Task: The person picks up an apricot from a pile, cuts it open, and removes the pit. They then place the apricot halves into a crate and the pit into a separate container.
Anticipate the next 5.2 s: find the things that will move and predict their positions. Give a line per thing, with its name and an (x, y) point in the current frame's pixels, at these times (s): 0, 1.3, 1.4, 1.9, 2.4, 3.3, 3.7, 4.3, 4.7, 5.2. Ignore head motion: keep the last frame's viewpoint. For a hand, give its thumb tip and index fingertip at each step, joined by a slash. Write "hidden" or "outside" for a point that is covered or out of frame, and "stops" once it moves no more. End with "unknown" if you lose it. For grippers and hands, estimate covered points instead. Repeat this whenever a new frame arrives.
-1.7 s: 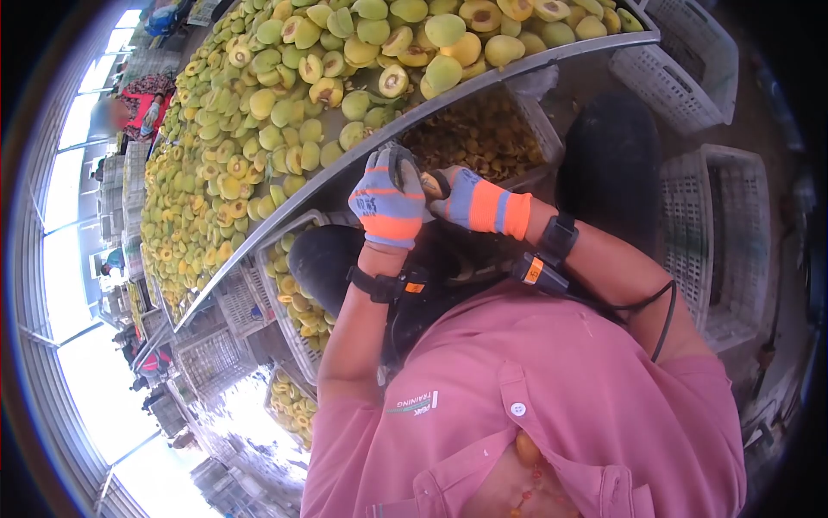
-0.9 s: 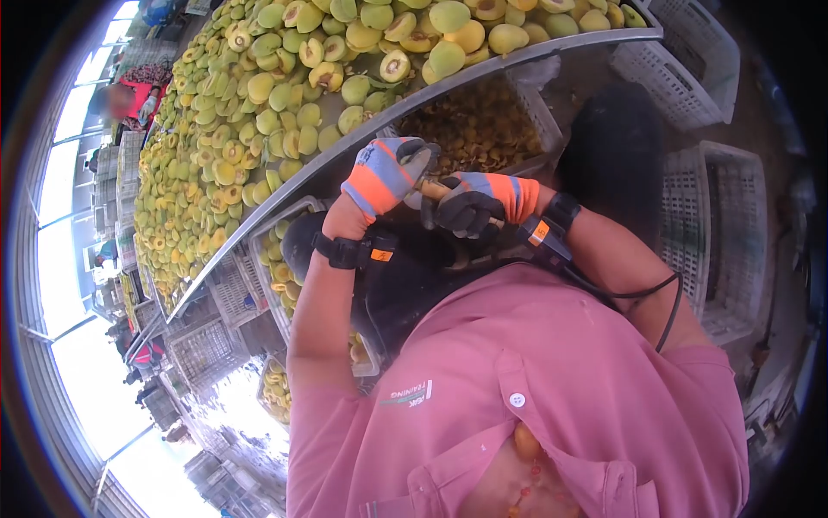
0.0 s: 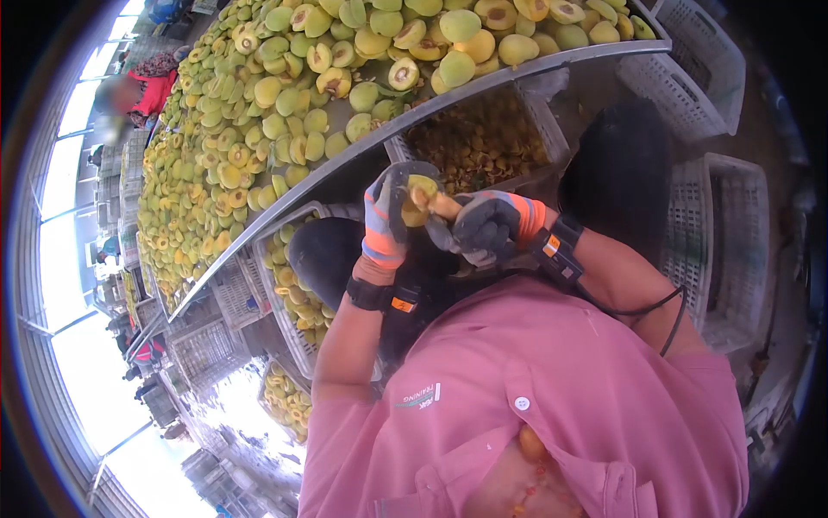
wooden-handled pitting knife: (444, 206) (486, 137) (497, 118) (454, 133) (439, 164) (448, 205) (445, 200) (460, 171) (455, 180) (478, 149)
pale green apricot half: (457, 67) (465, 65) (466, 85) (427, 154) (410, 157) (431, 195) (430, 181) (299, 255) hidden hidden
left hand: (420, 187)/(428, 174) (463, 85)/(452, 55) (449, 104)/(459, 72) (426, 155)/(418, 127) (392, 144)/(402, 130) (431, 171)/(442, 174) (413, 165)/(434, 158) (291, 244)/(293, 230) (281, 303)/(277, 300) (424, 63)/(401, 35)
right hand: (457, 229)/(446, 244) (476, 132)/(464, 151) (492, 115)/(470, 131) (442, 146)/(440, 156) (433, 189)/(426, 181) (473, 258)/(442, 248) (446, 218)/(446, 238) (441, 180)/(446, 190) (437, 196)/(445, 207) (456, 158)/(466, 172)

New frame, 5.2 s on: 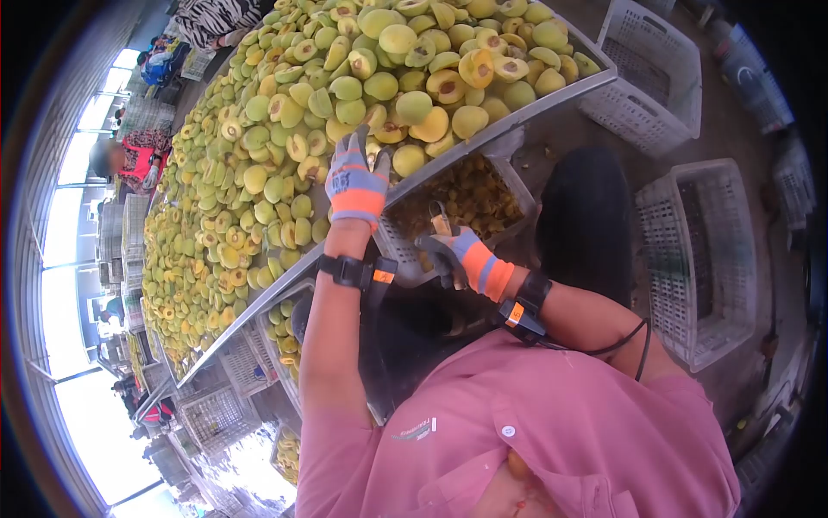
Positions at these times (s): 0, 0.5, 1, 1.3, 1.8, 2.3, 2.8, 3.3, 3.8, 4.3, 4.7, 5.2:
wooden-handled pitting knife: (441, 227) (448, 200) (409, 239) (406, 245) (408, 258) (413, 273) (406, 292) (426, 250) (453, 206) (429, 227) (429, 220) (414, 237)
yellow apricot half: (374, 118) (381, 152) (384, 237) (381, 241) (390, 249) (400, 262) (398, 269) hidden hidden hidden hidden hidden
golden apricot half: (340, 128) (340, 128) (340, 128) (340, 128) (340, 128) (340, 128) (340, 128) (340, 128) (340, 128) (340, 128) (347, 169) (379, 227)
left hand: (384, 154)/(361, 129) (380, 177)/(374, 152) (380, 239)/(366, 218) (377, 240)/(368, 222) (372, 237)/(386, 231) (385, 243)/(397, 242) (380, 261)/(394, 251) (268, 305)/(248, 303) (319, 164)/(303, 154) (362, 136)/(326, 118) (339, 175)/(349, 170) (389, 228)/(374, 208)
right hand: (423, 239)/(434, 249) (429, 206)/(436, 222) (394, 248)/(399, 257) (394, 264)/(392, 257) (407, 280)/(407, 274) (414, 296)/(412, 295) (417, 314)/(411, 325) (411, 263)/(407, 266) (432, 207)/(426, 210) (416, 236)/(421, 249) (411, 231)/(419, 245) (397, 255)/(405, 259)

